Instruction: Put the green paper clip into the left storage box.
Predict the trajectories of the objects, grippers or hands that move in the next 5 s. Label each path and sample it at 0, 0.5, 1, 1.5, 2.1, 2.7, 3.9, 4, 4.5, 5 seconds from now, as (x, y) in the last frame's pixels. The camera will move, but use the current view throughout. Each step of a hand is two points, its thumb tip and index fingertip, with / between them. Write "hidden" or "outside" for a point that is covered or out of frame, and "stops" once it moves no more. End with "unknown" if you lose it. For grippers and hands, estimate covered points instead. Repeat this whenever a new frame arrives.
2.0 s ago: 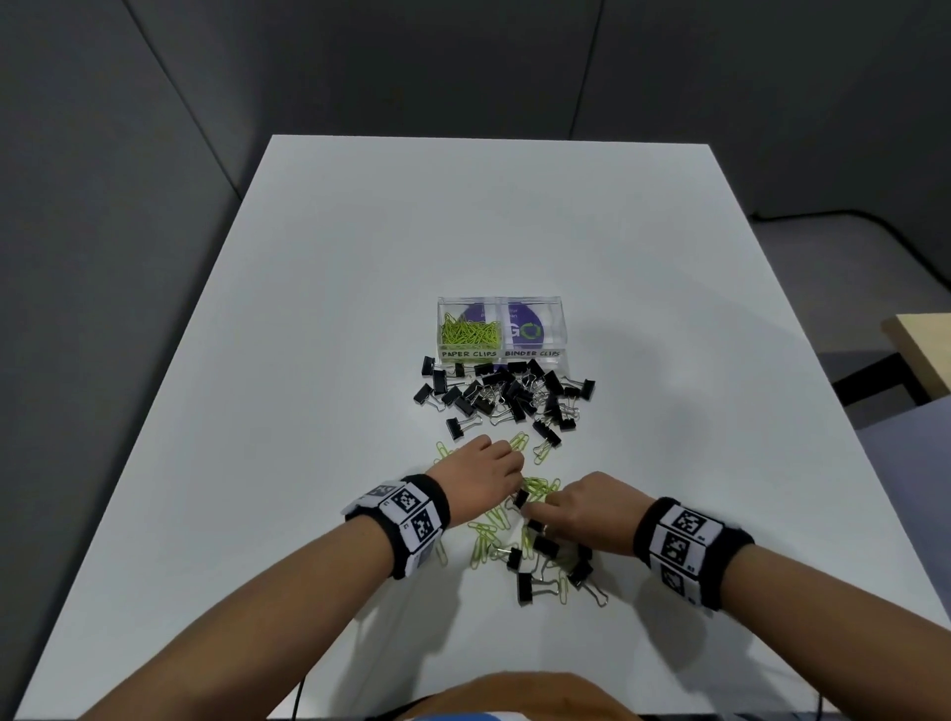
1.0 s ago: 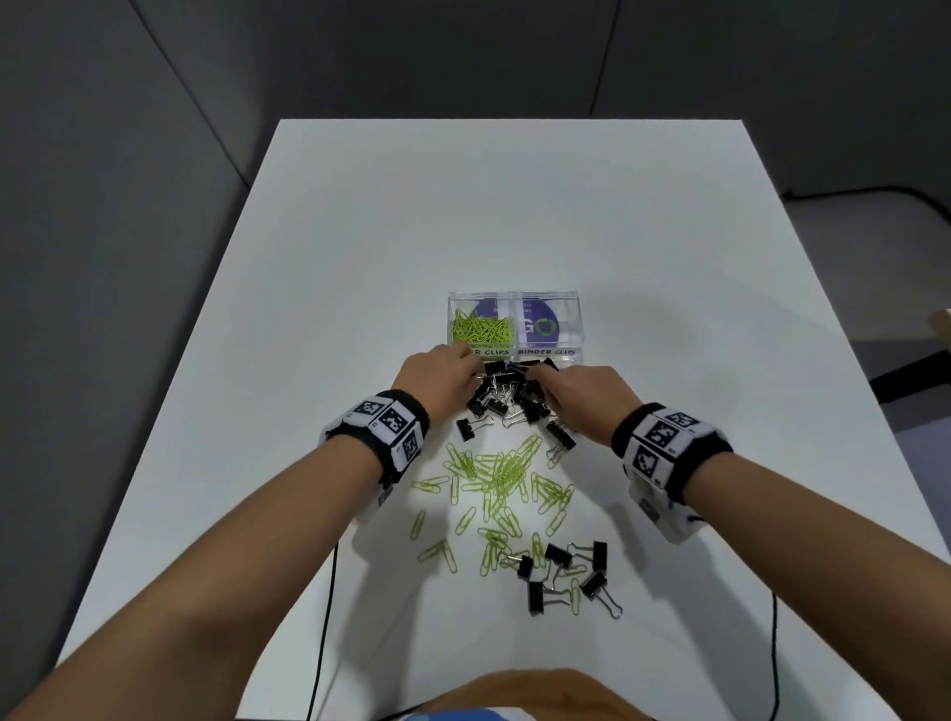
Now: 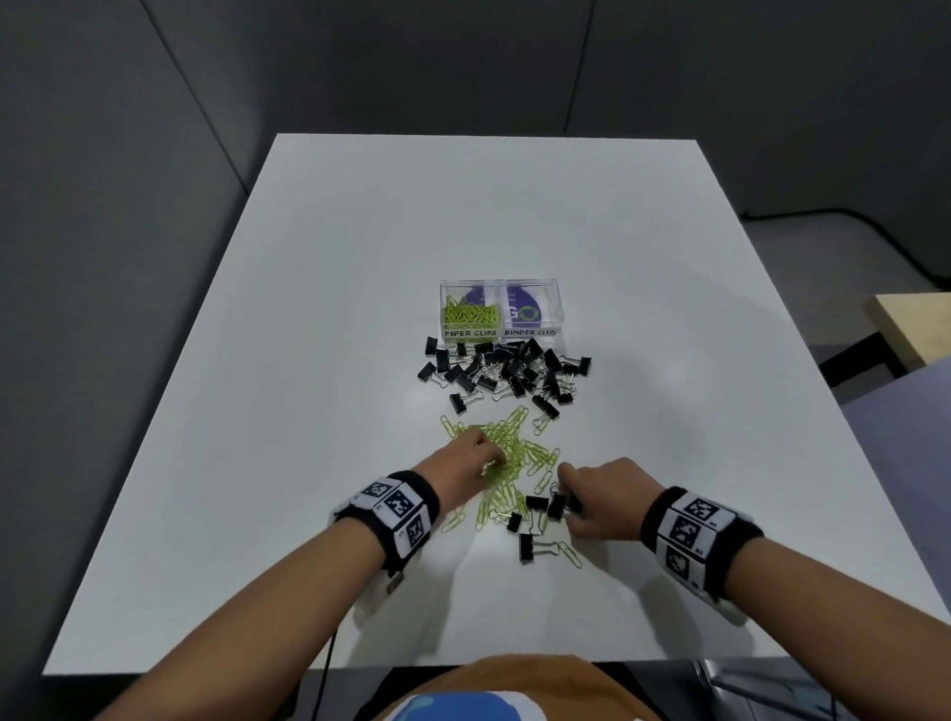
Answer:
black binder clip: (528, 547) (528, 547) (528, 547) (528, 547) (528, 547) (528, 547) (528, 547) (528, 547) (525, 538) (529, 480)
black binder clip: (514, 522) (514, 522) (514, 522) (514, 522) (514, 522) (514, 522) (514, 522) (514, 522) (514, 518) (509, 453)
black binder clip: (557, 507) (579, 494) (570, 489) (567, 481) hidden hidden hidden hidden hidden hidden
black binder clip: (574, 502) (597, 493) hidden hidden hidden hidden hidden hidden hidden hidden
left hand: (498, 474)/(506, 455) (548, 491)/(552, 473) (541, 486)/(556, 484) (539, 480)/(539, 467) (485, 334)/(482, 324) (483, 451)/(500, 432) (508, 459)/(504, 433) (506, 470)/(504, 444) (514, 531)/(500, 531) (520, 455)/(521, 438)
right hand: (566, 507)/(570, 483) (587, 492)/(596, 480) (583, 474)/(594, 471) (562, 484)/(573, 464) (505, 326)/(513, 340) (557, 423)/(550, 421) (546, 427)/(540, 420) (541, 448)/(536, 438) (542, 543)/(546, 530) (537, 478)/(541, 474)

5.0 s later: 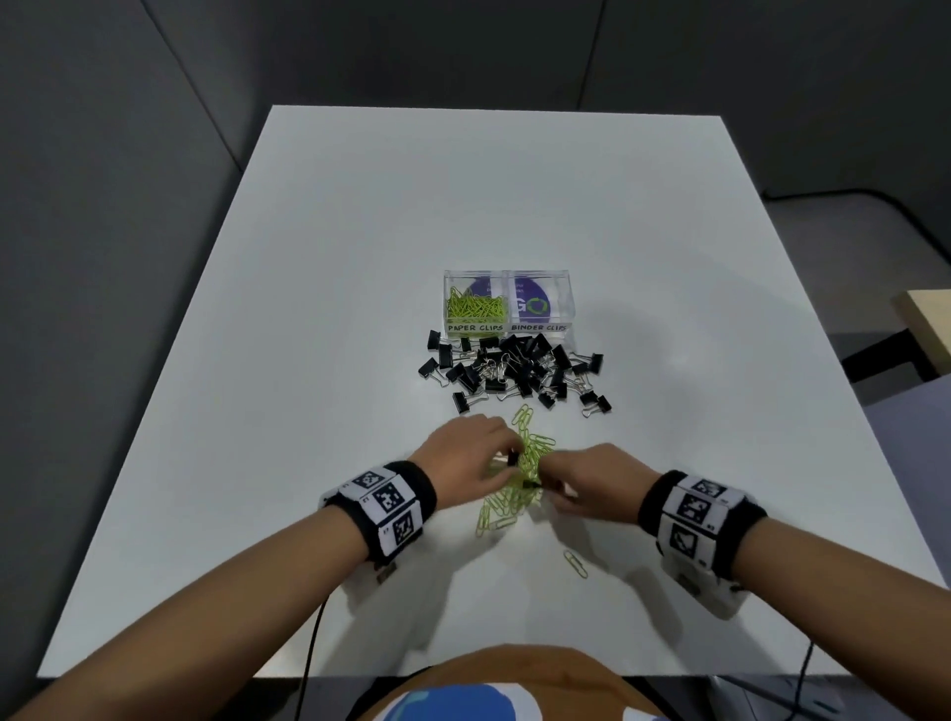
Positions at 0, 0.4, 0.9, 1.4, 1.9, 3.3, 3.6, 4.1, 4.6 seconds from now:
bunch of green paper clips: hidden hidden hidden hidden hidden (509, 468) (508, 467) (499, 453) (478, 331)
bunch of green paper clips: hidden hidden hidden hidden hidden (527, 473) (524, 469) (542, 453) (513, 324)
left hand: (525, 461)/(526, 441) (494, 359)/(501, 335) (497, 519)/(502, 448) (518, 469)/(506, 433) (513, 497)/(512, 446) (501, 457)/(503, 441) (504, 464)/(506, 442) (501, 447)/(496, 445) (479, 329)/(480, 330)
right hand: (542, 485)/(546, 479) (533, 351)/(540, 340) (564, 555)/(582, 540) (540, 435)/(520, 413) (565, 455)/(536, 445) (532, 478)/(528, 453) (535, 465)/(524, 451) (539, 454)/(530, 449) (512, 327)/(504, 322)

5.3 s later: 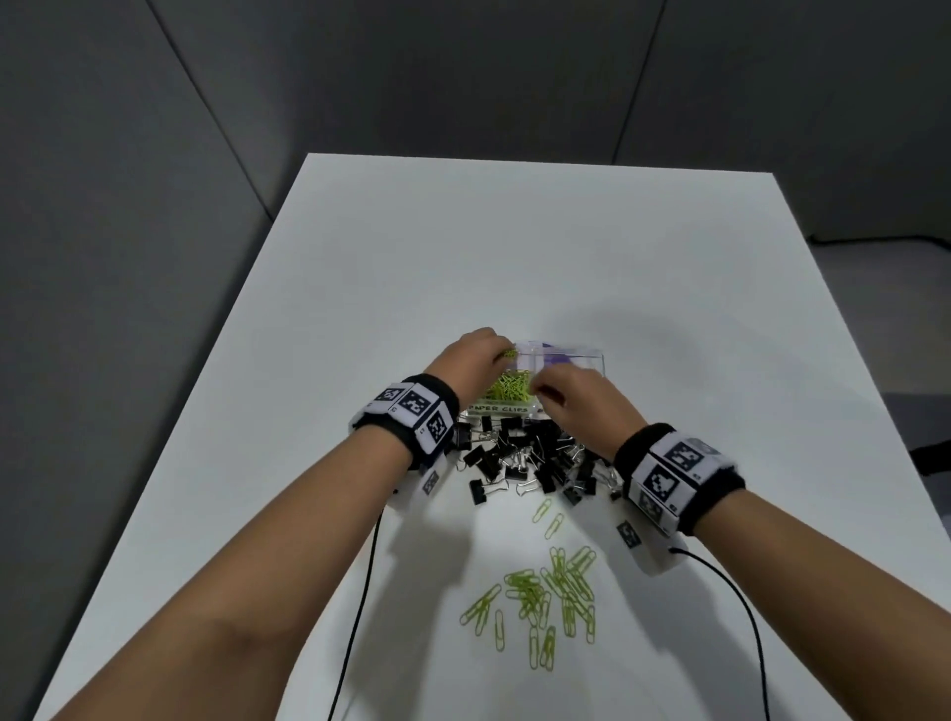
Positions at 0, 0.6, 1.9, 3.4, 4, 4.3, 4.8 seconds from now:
bunch of green paper clips: hidden hidden (525, 604) (538, 580) (522, 568) (522, 565) (513, 525)
bunch of green paper clips: hidden (574, 585) (562, 612) (558, 582) (555, 572) (550, 567) (578, 517)
left hand: (510, 356)/(507, 355) (536, 516)/(562, 496) (508, 607)/(530, 569) (534, 576)/(536, 555) (521, 567)/(529, 547) (521, 558)/(528, 542) (507, 517)/(508, 529)
right hand: (538, 392)/(529, 393) (599, 568)/(591, 558) (571, 670)/(547, 582) (563, 588)/(559, 568) (557, 570)/(557, 559) (558, 558)/(557, 556) (573, 510)/(576, 522)

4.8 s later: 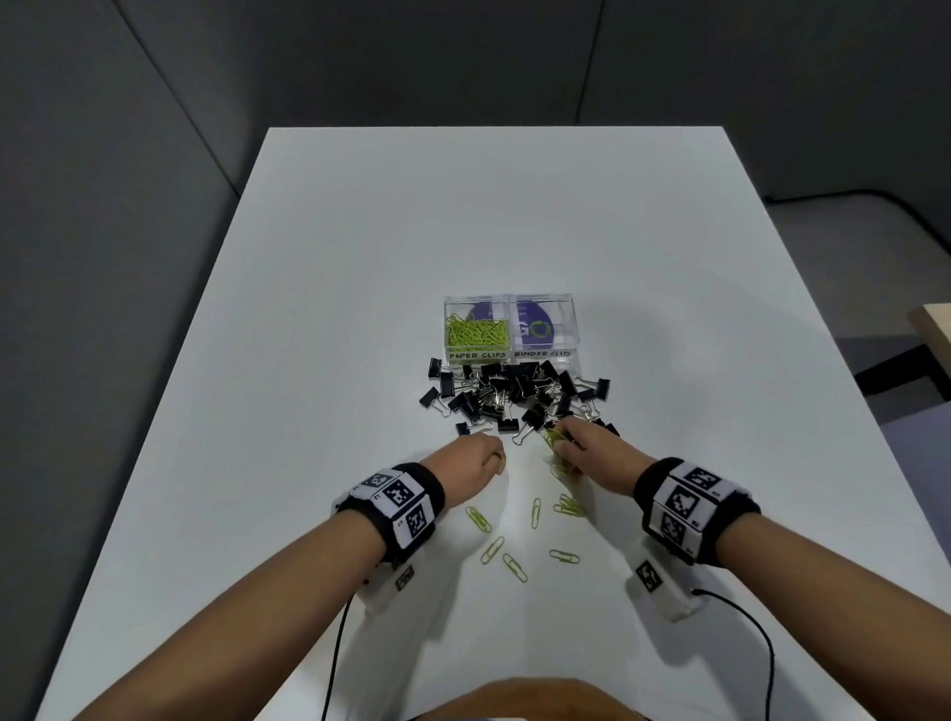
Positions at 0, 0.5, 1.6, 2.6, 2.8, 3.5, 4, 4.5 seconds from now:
bunch of green paper clips: (559, 446) (567, 445) (568, 489) hidden hidden hidden hidden hidden
left hand: (494, 452)/(495, 465) (496, 451)/(488, 476) (489, 494)/(477, 489) (487, 306)/(475, 309) (494, 316)/(494, 307) (530, 468)/(538, 457) (518, 449)/(525, 457) (528, 463)/(532, 463)
right hand: (554, 440)/(557, 450) (576, 441)/(558, 450) (562, 492)/(573, 488) (529, 319)/(527, 327) (561, 392)/(557, 398) (573, 501)/(573, 497) (588, 479)/(582, 481) (561, 515)/(567, 510)

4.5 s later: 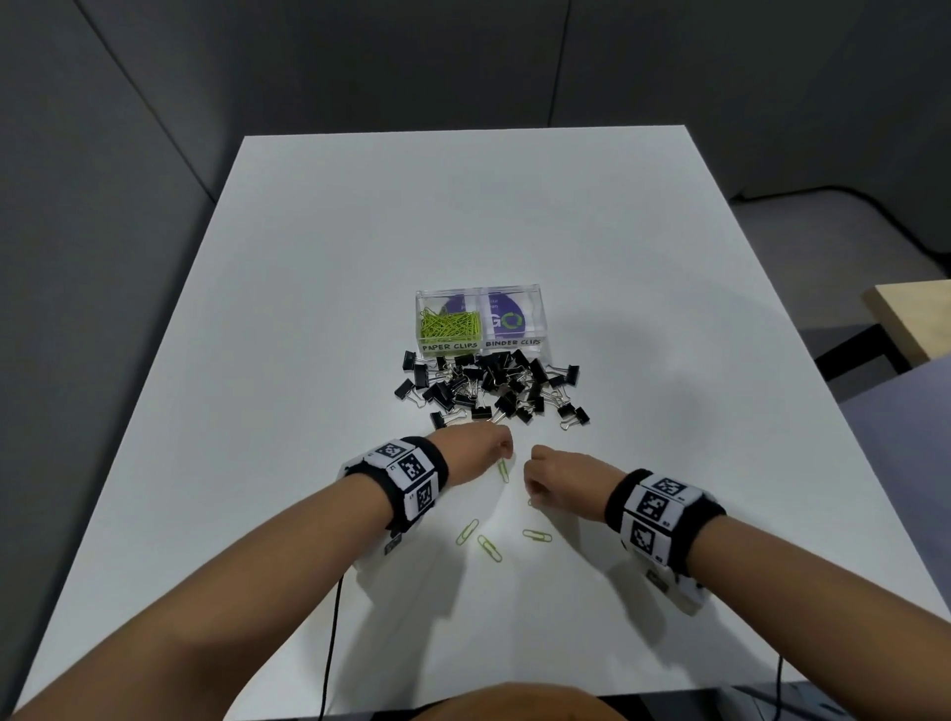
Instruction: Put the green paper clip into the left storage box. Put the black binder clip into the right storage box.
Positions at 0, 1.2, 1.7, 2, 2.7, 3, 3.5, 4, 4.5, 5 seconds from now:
left hand: (501, 448)/(506, 449) (472, 520)/(469, 510) (470, 521)/(462, 516) (441, 434)/(451, 442) (437, 293)/(444, 299) (417, 284)/(425, 275) (441, 394)/(433, 375) (484, 422)/(490, 374) (470, 450)/(468, 391) (466, 467)/(466, 409)
right hand: (534, 496)/(540, 492) (519, 519)/(521, 517) (492, 544)/(499, 541) (508, 444)/(514, 444) (475, 279)/(464, 283) (524, 325)/(520, 334) (528, 408)/(538, 387) (506, 415)/(495, 368) (516, 461)/(501, 388) (518, 444)/(516, 417)

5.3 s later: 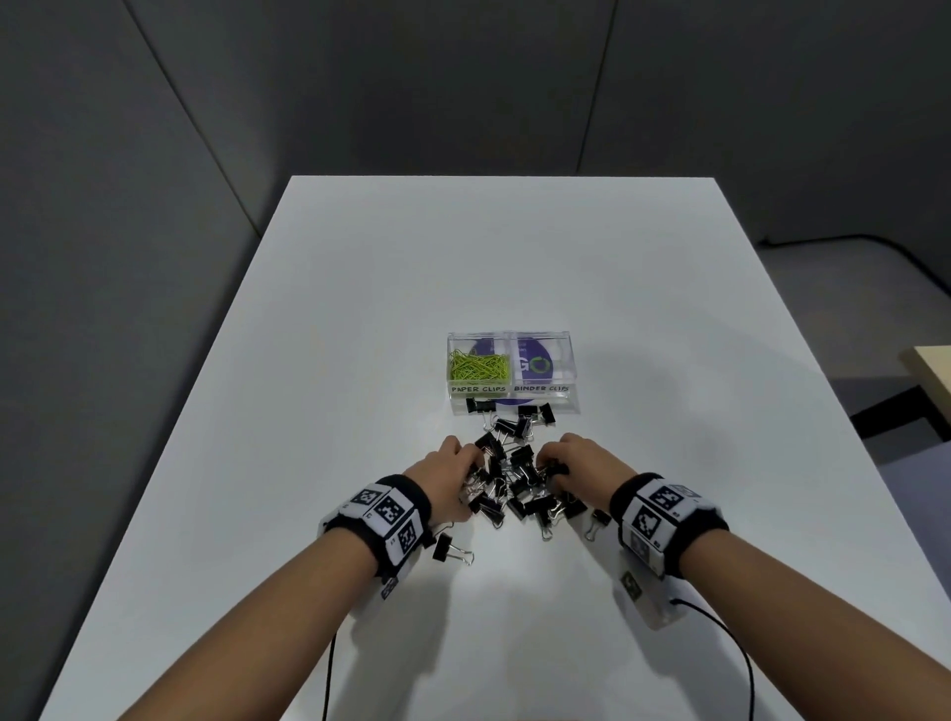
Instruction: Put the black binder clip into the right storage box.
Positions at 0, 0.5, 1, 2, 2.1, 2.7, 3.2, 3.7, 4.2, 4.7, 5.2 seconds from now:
bunch of black binder clips: (553, 470) (565, 464) (567, 338) (534, 365) stops
bunch of black binder clips: (475, 479) (480, 440) (485, 397) hidden hidden hidden hidden hidden hidden hidden hidden
bunch of black binder clips: hidden hidden hidden hidden hidden hidden (545, 465) (571, 439) (521, 434) (548, 342) hidden
bunch of black binder clips: hidden hidden hidden hidden hidden hidden (485, 464) (492, 452) (498, 440) (494, 387) (545, 341)
left hand: (467, 508)/(479, 464) (457, 475)/(466, 462) (476, 394)/(477, 398) (513, 399)/(521, 397) (493, 419)/(518, 397) (499, 470)/(498, 419) (489, 485)/(486, 438) (466, 445)/(477, 447) (507, 439)/(487, 420) (499, 390)/(491, 385) (541, 340)/(543, 330)
right hand: (550, 481)/(539, 464) (564, 466)/(543, 457) (566, 338)/(553, 331) (540, 424)/(532, 398) (540, 435)/(531, 398) (542, 464)/(527, 415) (532, 479)/(535, 452) (559, 442)/(549, 442) (531, 434)/(520, 431) (537, 346)/(541, 331) (573, 344)/(564, 334)

